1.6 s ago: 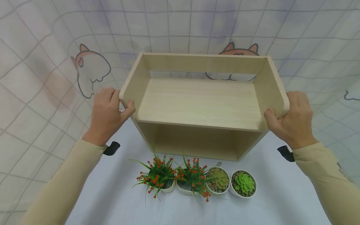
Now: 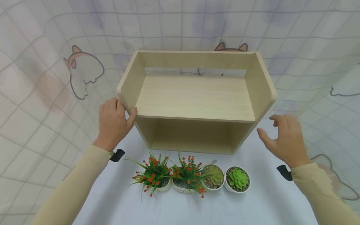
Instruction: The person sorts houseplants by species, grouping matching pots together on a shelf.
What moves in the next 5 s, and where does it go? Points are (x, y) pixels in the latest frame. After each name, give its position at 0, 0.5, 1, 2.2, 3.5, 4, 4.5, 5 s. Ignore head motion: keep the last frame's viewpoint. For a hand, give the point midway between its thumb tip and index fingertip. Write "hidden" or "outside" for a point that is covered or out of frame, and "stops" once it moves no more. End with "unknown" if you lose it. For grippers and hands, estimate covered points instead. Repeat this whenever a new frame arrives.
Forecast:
bright green succulent in white pot: (237, 179) (237, 179) (237, 179) (237, 180) (246, 167) (245, 150) (231, 132) (212, 111)
right hand: (262, 124) (254, 154) (243, 170) (234, 178) (243, 165) (242, 151) (230, 134) (211, 113)

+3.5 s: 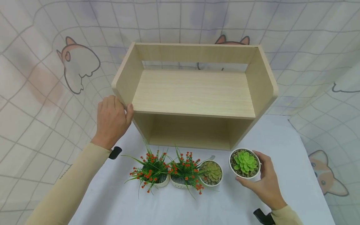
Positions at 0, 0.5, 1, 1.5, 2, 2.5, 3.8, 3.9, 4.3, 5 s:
bright green succulent in white pot: (245, 164) (244, 148) (230, 130) (212, 108) (185, 92) (166, 83) (150, 80) stops
right hand: (242, 162) (241, 149) (229, 132) (211, 110) (184, 91) (167, 81) (166, 81) (170, 84) (191, 107) (215, 144)

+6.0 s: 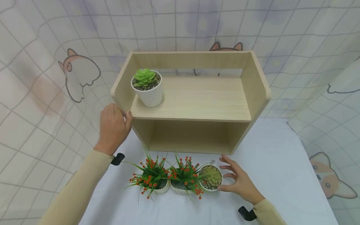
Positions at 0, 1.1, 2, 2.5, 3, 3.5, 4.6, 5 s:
olive green succulent in white pot: (210, 178) (211, 178) (211, 179) (213, 177) (215, 172) (219, 164) (223, 133) (222, 116)
right hand: (218, 168) (211, 175) (210, 177) (212, 175) (215, 170) (219, 163) (224, 135) (222, 119)

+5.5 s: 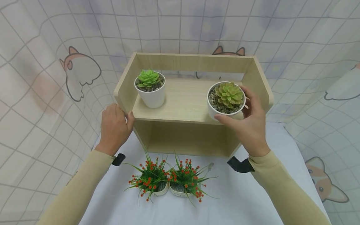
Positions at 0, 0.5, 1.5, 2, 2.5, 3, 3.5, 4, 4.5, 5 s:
olive green succulent in white pot: (226, 101) (227, 93) (229, 89) stops
right hand: (225, 101) (226, 91) (231, 88) (233, 99) (229, 127) (219, 149) (215, 158) (212, 164) (208, 171) (200, 179)

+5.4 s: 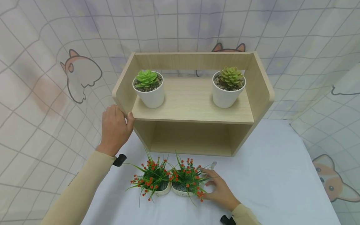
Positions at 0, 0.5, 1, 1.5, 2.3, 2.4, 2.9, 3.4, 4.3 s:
red-flowered grass in white pot: (186, 179) (186, 179) (186, 179) (186, 179) (188, 178) (188, 178) (190, 175) (194, 170) (203, 161)
right hand: (197, 179) (192, 180) (191, 180) (192, 179) (192, 179) (192, 179) (195, 176) (200, 172) (207, 161)

